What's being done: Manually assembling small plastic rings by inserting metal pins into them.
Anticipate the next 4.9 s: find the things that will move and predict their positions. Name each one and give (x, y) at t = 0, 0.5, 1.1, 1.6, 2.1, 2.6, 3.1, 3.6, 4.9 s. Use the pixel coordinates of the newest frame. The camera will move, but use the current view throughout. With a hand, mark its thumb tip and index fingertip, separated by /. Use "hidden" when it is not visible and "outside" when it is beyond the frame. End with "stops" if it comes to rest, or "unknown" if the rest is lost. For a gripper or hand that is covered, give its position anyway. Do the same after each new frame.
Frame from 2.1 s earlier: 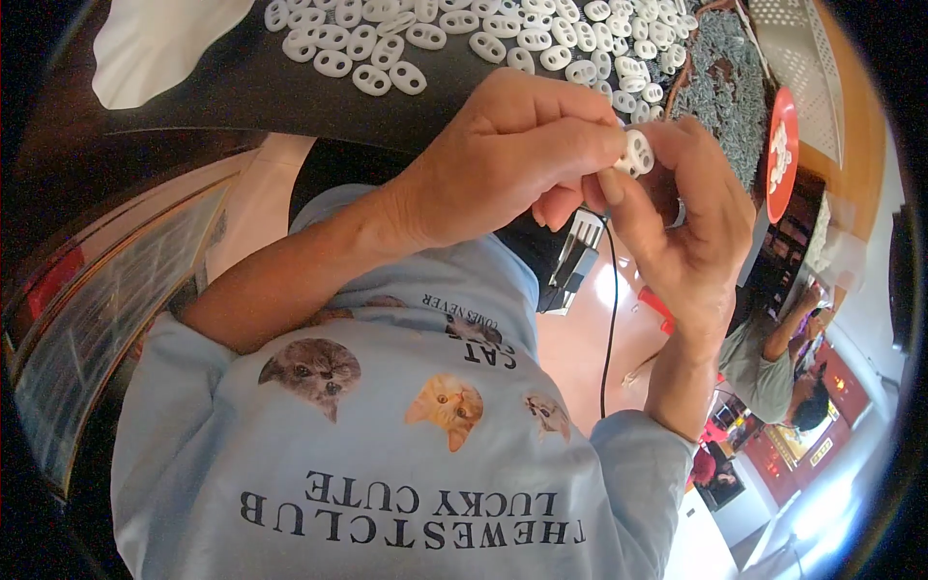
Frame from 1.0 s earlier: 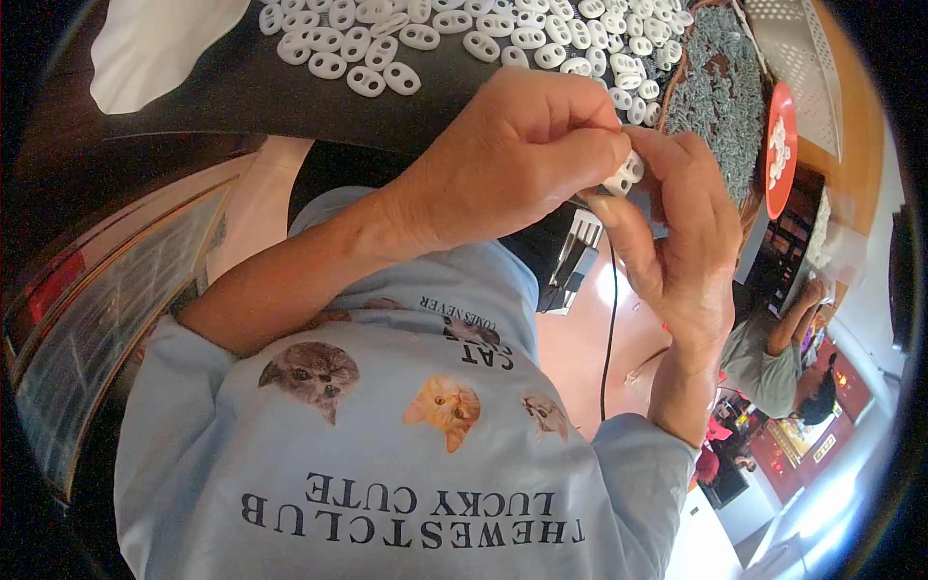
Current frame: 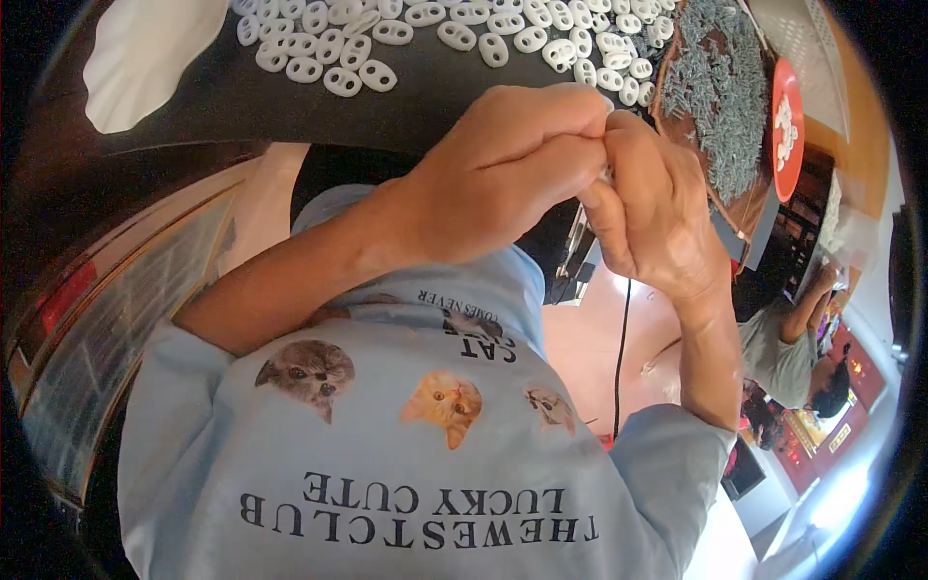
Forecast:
white two-hole plastic cord lock: (605, 174) (607, 177) (607, 177) (717, 141) hidden hidden hidden hidden hidden
small white plastic ring insert: hidden hidden hidden hidden hidden hidden hidden (610, 75) (592, 176)
left hand: (587, 152)/(573, 174) (593, 151)/(576, 175) (594, 153)/(578, 178) (595, 156)/(572, 179) (594, 169)/(567, 179) (603, 182)/(577, 186) (606, 182)/(582, 183) (579, 68)/(593, 126) (579, 167)/(563, 189)
right hand: (561, 186)/(606, 160) (576, 215)/(615, 152) (623, 192)/(627, 165) (740, 142)/(714, 141) (783, 92)/(772, 99) outside outside (616, 98)/(617, 94) (712, 116)/(716, 106)

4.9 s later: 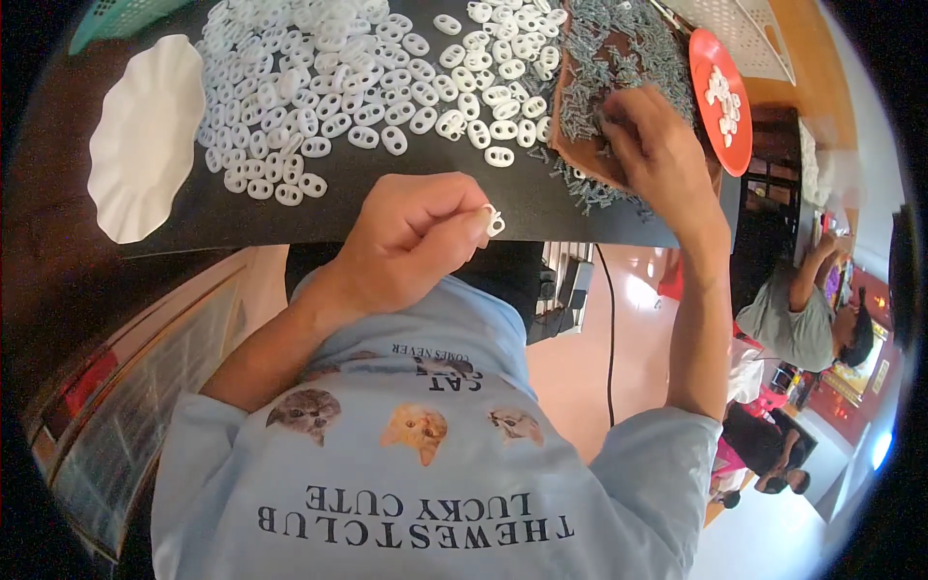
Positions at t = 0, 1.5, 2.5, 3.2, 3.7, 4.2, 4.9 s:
small white plastic ring insert: (493, 222) (492, 188) (481, 183) (478, 191) (481, 175) (482, 184) (480, 187)
left hand: (478, 218)/(472, 240) (474, 191)/(490, 208) (466, 182)/(473, 210) (467, 190)/(478, 215) (467, 171)/(472, 200) (467, 185)/(468, 206) (462, 188)/(464, 206)
right hand: (622, 121)/(625, 109) (512, 160)/(516, 168) (503, 166)/(500, 175) (492, 178)/(496, 185) (480, 48)/(466, 36) (458, 15)/(437, 3) (432, 22)/(423, 4)

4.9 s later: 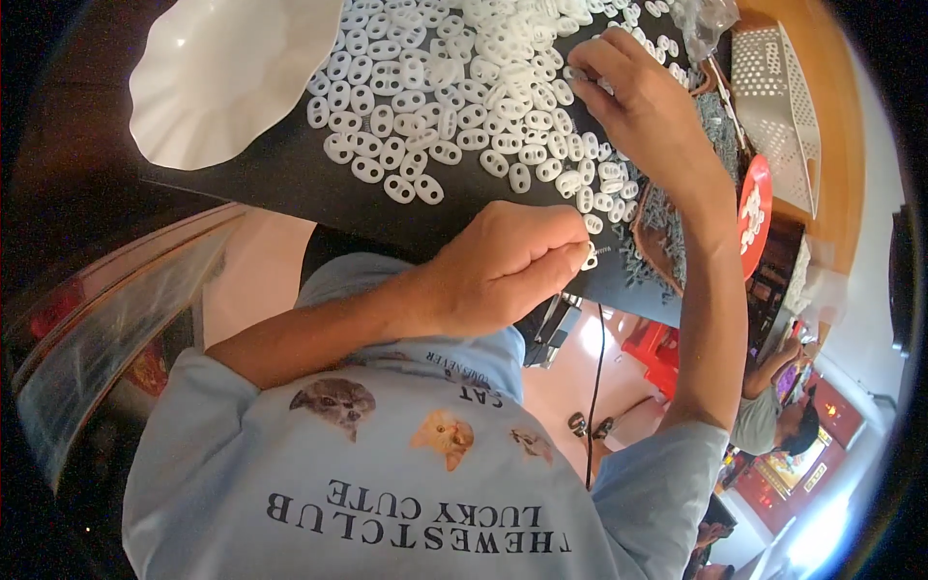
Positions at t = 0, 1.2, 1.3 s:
white oval plastic ring shell: (574, 74) (612, 235) (613, 236)
right hand: (585, 81)/(586, 60) (631, 235)/(620, 246) (627, 237)/(618, 247)

